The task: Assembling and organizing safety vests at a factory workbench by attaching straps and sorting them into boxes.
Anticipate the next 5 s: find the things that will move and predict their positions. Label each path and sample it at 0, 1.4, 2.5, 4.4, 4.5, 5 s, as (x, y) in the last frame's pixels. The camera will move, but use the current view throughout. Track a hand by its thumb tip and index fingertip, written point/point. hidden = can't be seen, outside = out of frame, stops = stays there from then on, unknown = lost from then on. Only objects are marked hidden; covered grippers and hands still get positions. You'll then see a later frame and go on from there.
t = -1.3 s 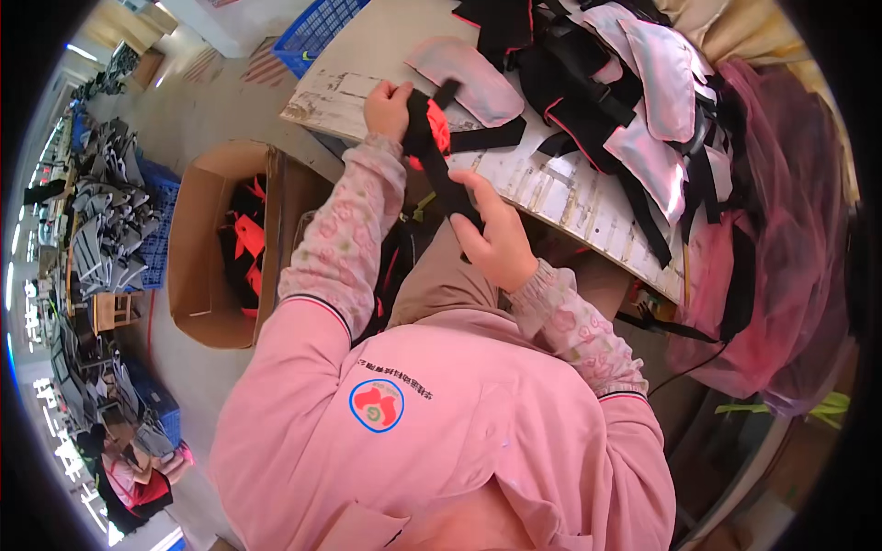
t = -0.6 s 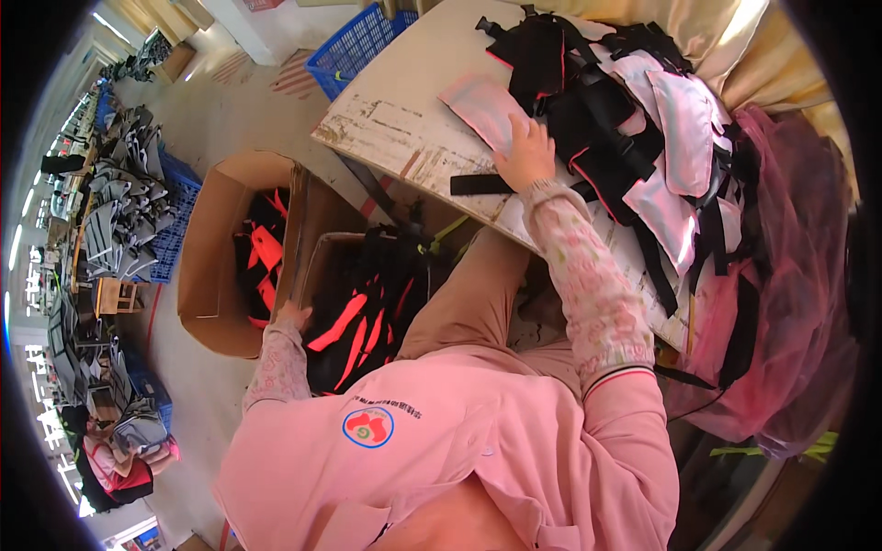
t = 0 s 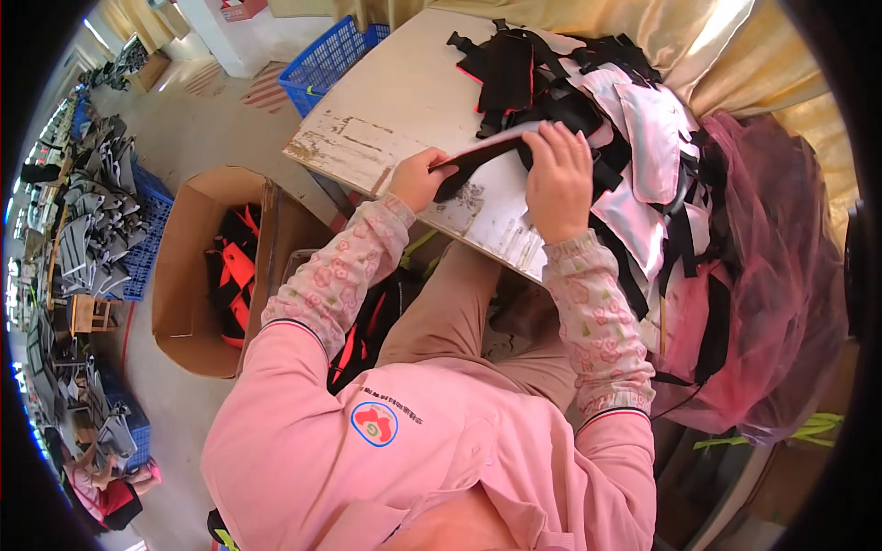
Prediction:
black and orange padded strap piece with white lining: (489, 152) (512, 185) (500, 203) (487, 205) (486, 212) (414, 187)
left hand: (453, 174)/(450, 165) (475, 224)/(477, 211) (473, 185)/(497, 195) (490, 225)/(478, 226) (493, 224)/(481, 228) (409, 140)/(396, 151)
right hand: (541, 157)/(535, 136) (521, 207)/(513, 213) (539, 196)/(514, 187) (474, 262)/(500, 248) (475, 265)/(498, 250) (446, 275)/(447, 292)

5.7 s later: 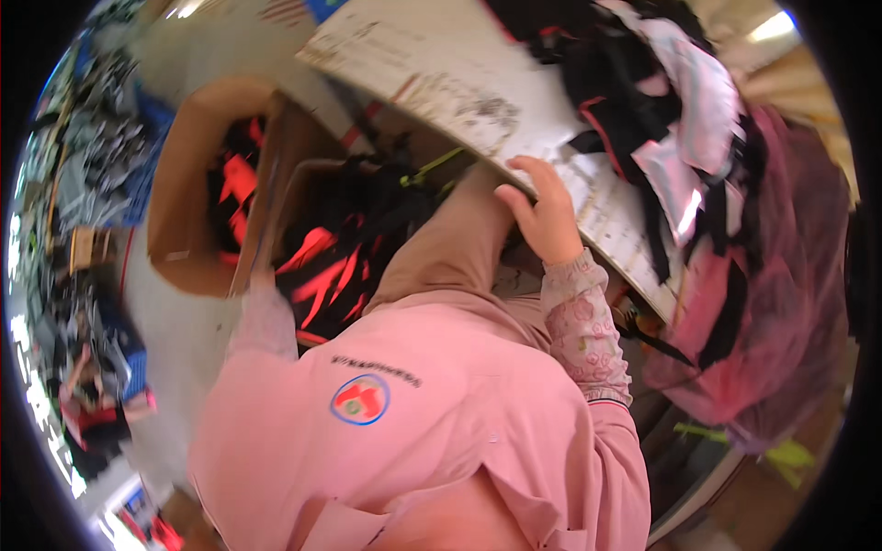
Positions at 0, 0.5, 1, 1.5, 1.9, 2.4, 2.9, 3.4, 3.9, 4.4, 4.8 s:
black and orange padded strap piece with white lining: (670, 182) (679, 182) (735, 232) (597, 176) (508, 112) (530, 112) (545, 127) (523, 123) (541, 147) (558, 146) (560, 151)
left hand: (271, 234)/(272, 225) (352, 254)/(345, 221) (365, 298)/(342, 276) (364, 255)/(349, 254) (487, 131)/(484, 102) (499, 176)/(509, 140) (498, 148)/(501, 138) (496, 136)/(527, 144) (512, 115)/(537, 124) (501, 142)/(527, 148) (494, 115)/(514, 123)
right hand: (508, 192)/(521, 165) (679, 216)/(692, 198) (765, 255)/(775, 251) (647, 174)/(634, 158) (513, 70)/(496, 62) (525, 181)/(537, 163) (551, 169)/(557, 155) (560, 155)/(561, 160) (587, 139)/(551, 126) (611, 156)/(588, 140) (614, 160)/(588, 139)

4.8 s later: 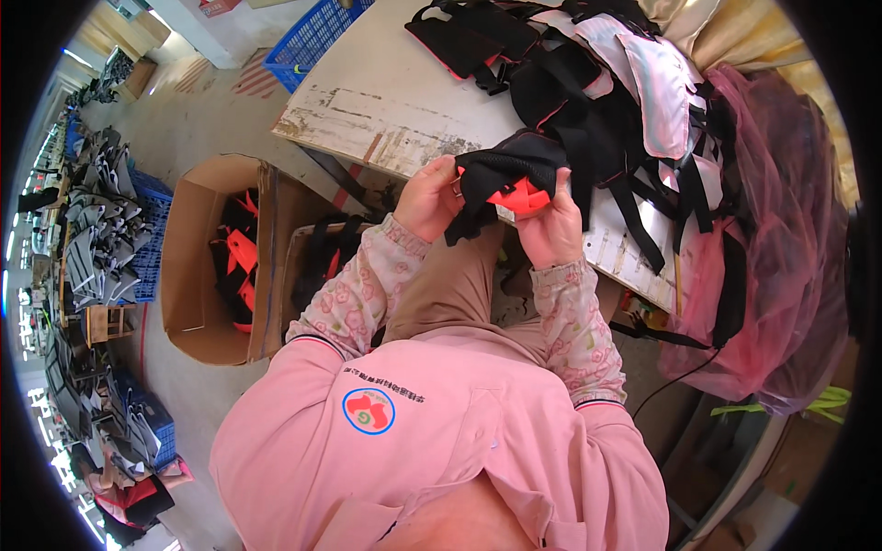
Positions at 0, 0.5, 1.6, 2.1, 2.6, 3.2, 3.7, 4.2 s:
black and orange padded strap piece with white lining: (513, 175) (466, 141) (452, 157) (314, 173) (330, 314) hidden hidden hidden
black and orange padded strap piece with white lining: (597, 143) (597, 143) (597, 143) (597, 143) (597, 143) (592, 123) (575, 132) (460, 130)
left hand: (448, 157)/(468, 160) (422, 124)/(433, 149) (450, 120)/(443, 127) (293, 115)/(287, 127) (291, 319)/(290, 328) (433, 177)/(428, 152) (495, 155)/(526, 142) (460, 179)/(441, 137)
right hand: (567, 169)/(537, 157) (542, 171)/(510, 164) (460, 206)/(471, 209) (431, 286)/(434, 301) (558, 169)/(575, 130) (634, 159)/(623, 138) (646, 125)/(641, 110) (496, 198)/(492, 166)

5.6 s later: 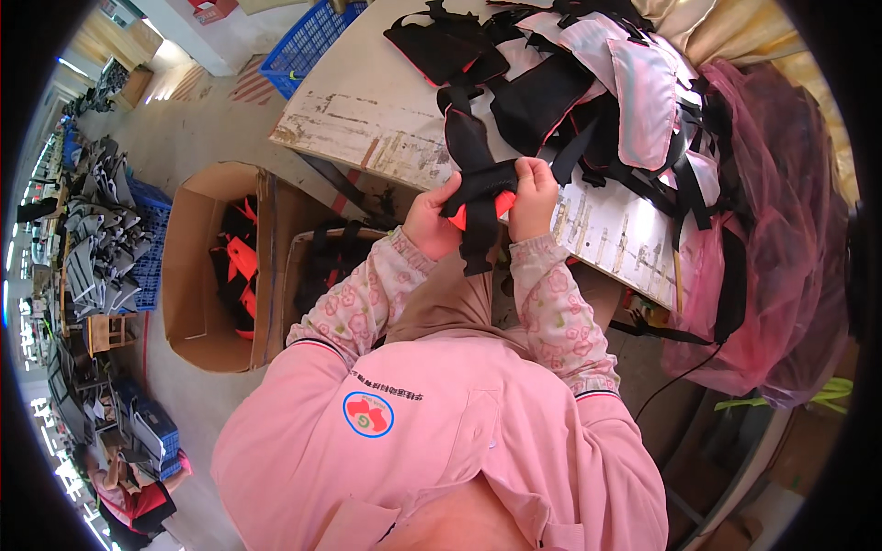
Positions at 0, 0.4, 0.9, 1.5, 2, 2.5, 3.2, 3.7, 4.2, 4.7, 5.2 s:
black and orange padded strap piece with white lining: (475, 165) (491, 147) (506, 157) (468, 161) (473, 156) (464, 161) (359, 153) (278, 258) (319, 310) hidden hidden
black and orange padded strap piece with white lining: (537, 101) (537, 101) (537, 101) (537, 101) (537, 101) (537, 101) (537, 101) (537, 101) (531, 97) (532, 99) (511, 184)
left hand: (453, 172)/(486, 176) (447, 154)/(470, 159) (461, 190)/(475, 190) (409, 145)/(440, 133) (426, 155)/(456, 148) (447, 158)/(449, 158) (338, 116)/(335, 129) (238, 244)/(237, 248) (300, 275)/(297, 276) (483, 131)/(475, 122) (471, 222)/(468, 189)
right hand: (520, 163)/(515, 166) (525, 148)/(503, 148) (549, 159)/(530, 159) (517, 171)/(495, 158) (526, 162)/(509, 158) (465, 208)/(481, 175) (407, 247)/(427, 258) (387, 284)/(393, 275) (537, 132)/(546, 134) (518, 135)/(516, 137) (512, 234)/(522, 223)

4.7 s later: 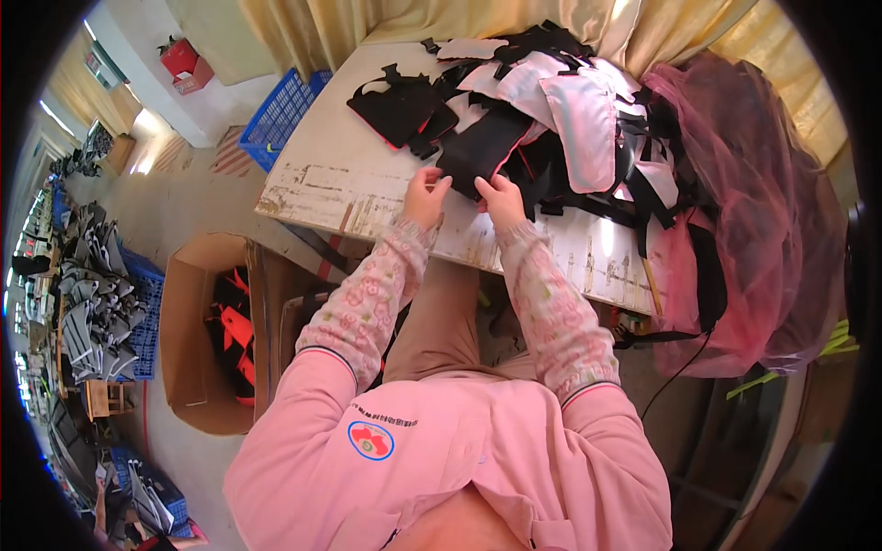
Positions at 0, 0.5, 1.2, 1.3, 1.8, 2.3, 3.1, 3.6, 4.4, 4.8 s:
black and orange padded strap piece with white lining: (484, 147) (471, 229) (404, 157) (404, 137) (470, 210) (472, 203) (470, 210) (487, 229) (481, 216) (463, 216)
left hand: (449, 183)/(441, 176) (447, 268)/(442, 238) (336, 150)/(337, 119) (328, 140)/(319, 109) (451, 244)/(452, 232) (457, 269)/(469, 245) (453, 246)/(452, 231) (468, 229)/(497, 233) (439, 217)/(460, 214) (411, 195)/(441, 188)
right hand: (480, 182)/(479, 184) (487, 273)/(495, 262) (530, 188)/(517, 170) (532, 185)/(520, 168) (530, 202)/(528, 184) (487, 275)/(487, 251) (496, 223)/(492, 227) (523, 210)/(512, 217) (527, 214)/(512, 211) (521, 211)/(495, 205)

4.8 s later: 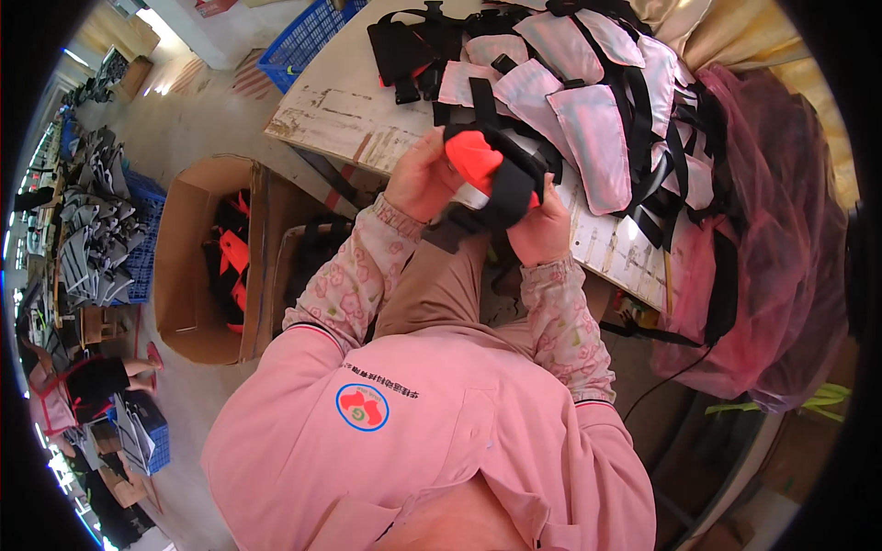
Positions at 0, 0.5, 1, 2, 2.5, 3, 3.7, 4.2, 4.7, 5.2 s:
black and orange padded strap piece with white lining: (491, 165) (477, 149) (480, 173) (380, 127) (270, 211) (306, 319) hidden hidden hidden hidden
black and orange padded strap piece with white lining: (594, 145) (594, 145) (594, 145) (594, 145) (594, 145) (590, 125) (579, 135) (503, 153) stops
left hand: (434, 133)/(469, 130) (445, 133)/(453, 151) (473, 173)/(470, 162) (369, 81)/(357, 94) (235, 174)/(231, 187) (281, 324)/(268, 327) (566, 150)/(567, 114) (490, 203)/(476, 173) (484, 229)/(482, 174) (474, 202)/(480, 172)
right hand: (553, 172)/(525, 159) (533, 169)/(525, 163) (476, 206)/(490, 194) (413, 234)/(421, 245) (383, 301)/(395, 289) (583, 152)/(610, 127) (613, 134)/(605, 112) (521, 222)/(530, 196) (510, 228)/(513, 207) (516, 203)/(514, 189)

